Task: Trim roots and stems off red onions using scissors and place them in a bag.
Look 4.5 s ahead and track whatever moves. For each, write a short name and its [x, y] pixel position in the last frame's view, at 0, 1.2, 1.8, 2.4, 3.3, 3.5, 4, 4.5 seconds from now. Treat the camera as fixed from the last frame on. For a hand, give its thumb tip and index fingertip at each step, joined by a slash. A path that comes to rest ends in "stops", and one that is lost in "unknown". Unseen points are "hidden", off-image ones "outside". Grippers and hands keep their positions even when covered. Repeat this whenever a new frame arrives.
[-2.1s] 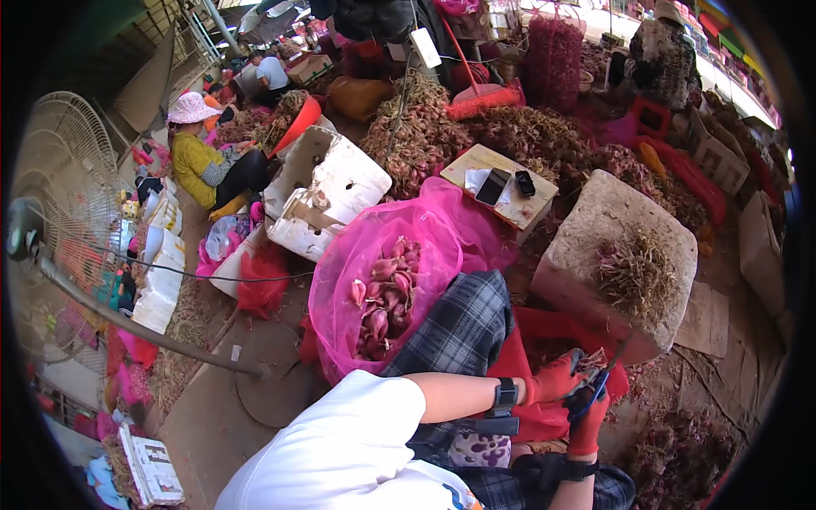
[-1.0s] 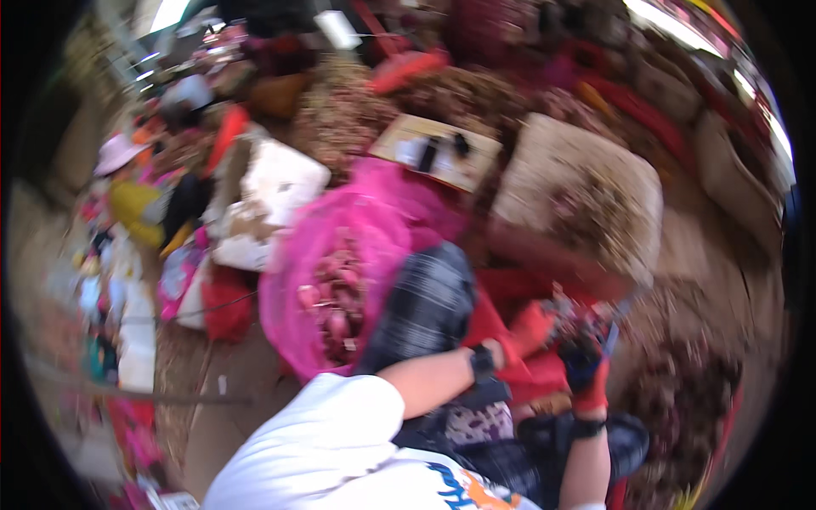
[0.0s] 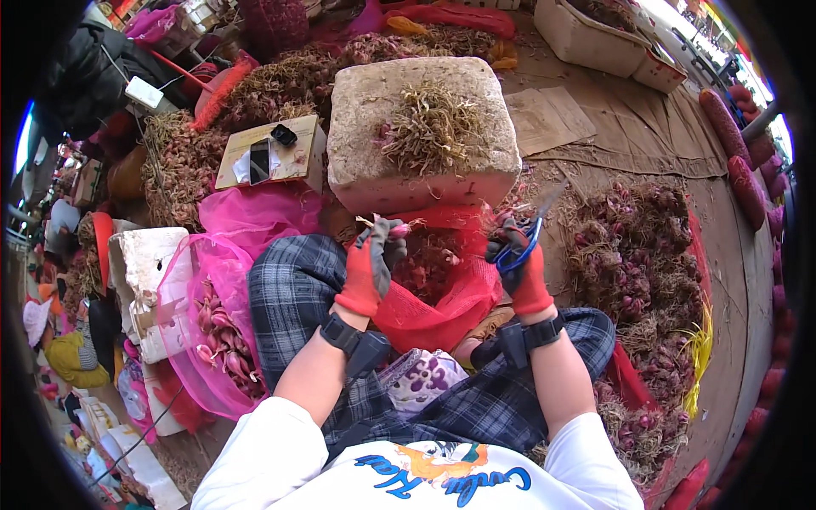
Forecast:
blue-handled scissors: [532, 233] [480, 239] [467, 265] [478, 253] [462, 248] [486, 238] [482, 239] [468, 264]
small cluster of red onions: [393, 231] [437, 283] [408, 239] [388, 254] [427, 277] [435, 264] [430, 259] [428, 249]
left hand: [385, 224]/[401, 225] [436, 256]/[451, 264] [402, 223]/[414, 226] [382, 249]/[387, 233] [412, 247]/[423, 234] [405, 239]/[429, 241] [417, 263]/[420, 247] [427, 259]/[446, 261]
right hand: [506, 228]/[498, 226] [468, 253]/[456, 253] [457, 283]/[474, 275] [469, 270]/[486, 259] [447, 272]/[435, 262] [462, 258]/[453, 250] [452, 255]/[445, 249] [444, 263]/[451, 252]

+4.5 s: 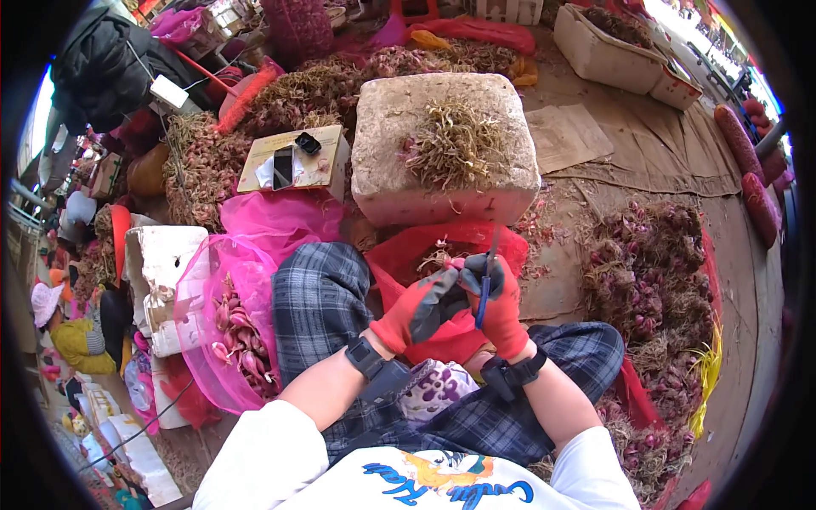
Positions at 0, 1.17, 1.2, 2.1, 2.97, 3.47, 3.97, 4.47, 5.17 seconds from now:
blue-handled scissors: [487, 278] [480, 267] [479, 270] [476, 278] [472, 282] [474, 283] [469, 287] [473, 313] [447, 282]
small cluster of red onions: [449, 261] [415, 238] [414, 239] [419, 242] [425, 251] [423, 241] [429, 244] [207, 288] hidden
left hand: [447, 271]/[465, 274] [403, 243]/[412, 236] [400, 243]/[410, 236] [410, 243]/[414, 228] [407, 247]/[416, 234] [427, 254]/[419, 224] [432, 256]/[424, 225] [221, 292]/[207, 273] [459, 265]/[478, 259]
right hand: [464, 276]/[471, 265] [471, 281]/[476, 270] [469, 285]/[478, 272] [465, 298]/[478, 284] [465, 295]/[480, 291] [463, 300]/[479, 292] [463, 309]/[459, 305] [476, 315]/[498, 309] [567, 260]/[557, 265]

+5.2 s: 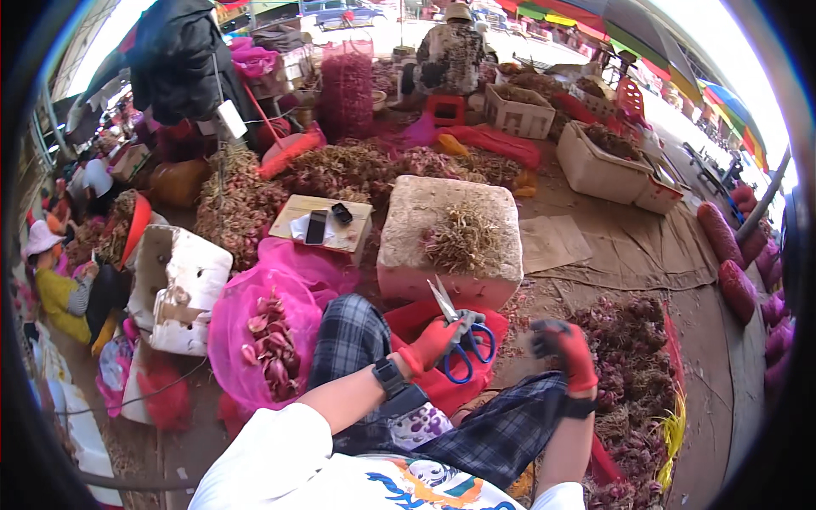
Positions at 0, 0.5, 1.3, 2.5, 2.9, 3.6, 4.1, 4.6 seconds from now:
blue-handled scissors: [458, 329] [430, 287] [434, 311] [433, 328] [443, 341] [467, 352] [472, 354] [492, 272]
left hand: [469, 316]/[481, 318] [433, 274]/[445, 281] [444, 308]/[453, 310] [440, 317]/[446, 324] [445, 333]/[449, 336] [447, 344]/[442, 338] [462, 323]/[463, 325] [438, 248]/[435, 252]
right hand: [543, 325]/[535, 331] [582, 284]/[579, 288] [435, 345]/[444, 318] [423, 359]/[441, 327] [438, 360]/[460, 337] [460, 356]/[452, 356] [471, 352]/[451, 368] [482, 280]/[489, 272]

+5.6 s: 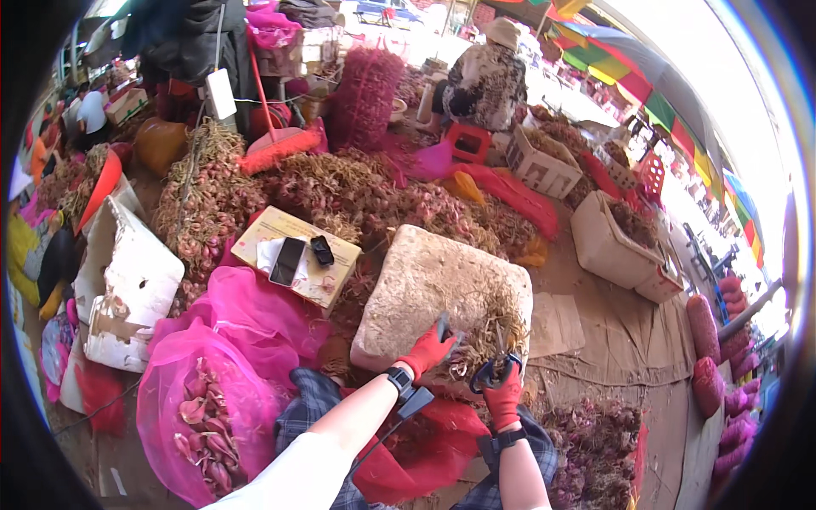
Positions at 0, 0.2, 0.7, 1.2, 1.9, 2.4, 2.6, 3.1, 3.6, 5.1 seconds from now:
blue-handled scissors: [497, 361] [495, 355] [497, 348] [511, 360] [468, 338] [475, 342] [489, 404] [445, 403] [442, 402] [455, 450]
small cluster of red onions: hidden hidden hidden hidden [450, 341] [413, 347] [413, 345] [405, 348] [410, 355] [422, 450]
large bundle of red onions with dry stems: [491, 334] [492, 332] [504, 302] [488, 327] [497, 324] [483, 335] stops
left hand: [458, 339]/[446, 317] [462, 342]/[449, 326] [469, 348]/[465, 323] [449, 364]/[444, 334] [455, 352]/[445, 326] [413, 341]/[419, 342] [412, 333]/[420, 336] [402, 338]/[411, 340] [408, 356]/[416, 348] [417, 457]/[422, 447]
right hand: [479, 379]/[507, 358] [477, 371]/[503, 353] [483, 358]/[497, 342] [503, 361]/[512, 344] [463, 356]/[476, 341] [463, 359]/[473, 344] [484, 405]/[470, 402] [438, 410]/[428, 415] [435, 409]/[429, 411] [442, 452]/[440, 442]

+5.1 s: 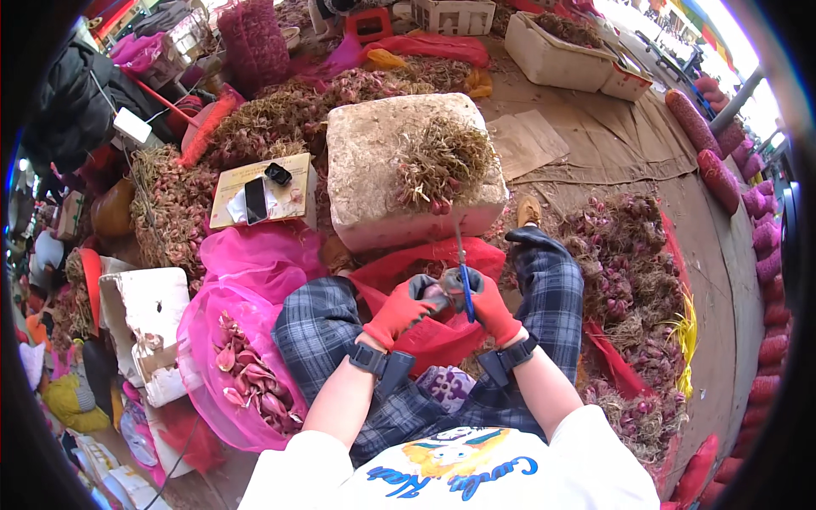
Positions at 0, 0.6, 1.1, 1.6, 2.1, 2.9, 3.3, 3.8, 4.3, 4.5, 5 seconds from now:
blue-handled scissors: [464, 277] [467, 283] [458, 303] [462, 307] [460, 302] [454, 263] [458, 287] [459, 298] [456, 296] [463, 296] [472, 290]
small cluster of red onions: [435, 292] [417, 263] [433, 277] [429, 276] [416, 272] [433, 283] [411, 261] [418, 264] [415, 262] [424, 267] [251, 316]
left hand: [435, 302]/[436, 290] [400, 258]/[411, 258] [424, 275]/[429, 269] [425, 278]/[427, 269] [418, 274]/[416, 259] [428, 277]/[433, 264] [397, 258]/[406, 252] [416, 268]/[413, 252] [419, 268]/[413, 252] [410, 264]/[421, 258] [242, 319]/[236, 302]
right hand: [452, 284]/[446, 276] [459, 296]/[460, 293] [449, 321]/[459, 309] [456, 322]/[461, 319] [455, 318]/[472, 306] [439, 279]/[437, 275] [448, 308]/[463, 288] [453, 311]/[462, 308] [449, 310]/[463, 307] [456, 308]/[466, 311] [469, 301]/[460, 298]

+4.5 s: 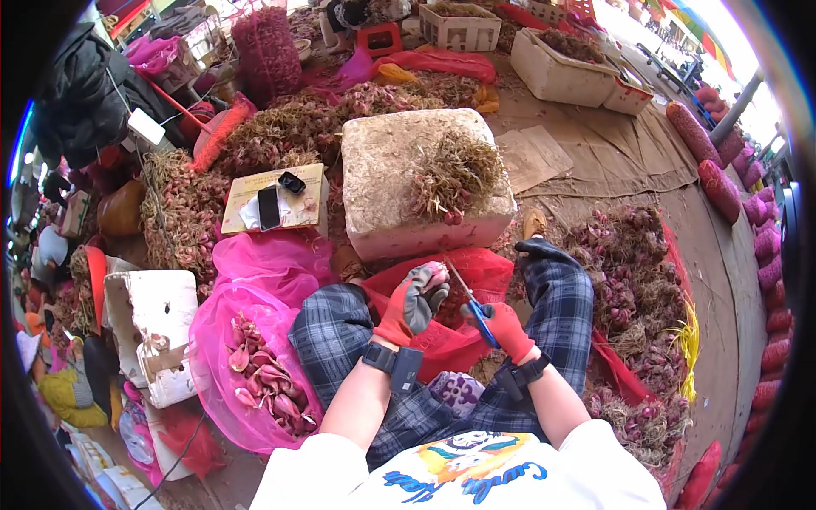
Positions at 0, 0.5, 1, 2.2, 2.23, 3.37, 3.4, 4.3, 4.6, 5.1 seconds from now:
blue-handled scissors: [473, 303] [481, 298] [465, 298] [433, 201] [433, 200] [449, 249] [449, 250] [488, 254] [477, 279] [478, 283]
small cluster of red onions: [437, 274] [269, 316] hidden hidden hidden hidden hidden hidden hidden hidden
small cluster of red onions: hidden hidden hidden [391, 211] [392, 210] [391, 222] [391, 222] [434, 248] [450, 288] [455, 299]
left hand: [423, 271]/[434, 266] [259, 318]/[253, 302] [275, 313]/[267, 294] [404, 217]/[386, 213] [404, 219]/[387, 214] [399, 230]/[386, 219] [397, 230]/[385, 220] [412, 241]/[427, 236] [444, 298]/[443, 272] [453, 306]/[455, 292]
right hand: [466, 315]/[475, 318] [478, 309]/[469, 306] [462, 306]/[456, 308] [432, 201]/[449, 203] [433, 201]/[449, 203] [446, 257]/[444, 276] [445, 259]/[444, 279] [477, 262]/[467, 264] [465, 288]/[460, 279] [467, 287]/[459, 288]

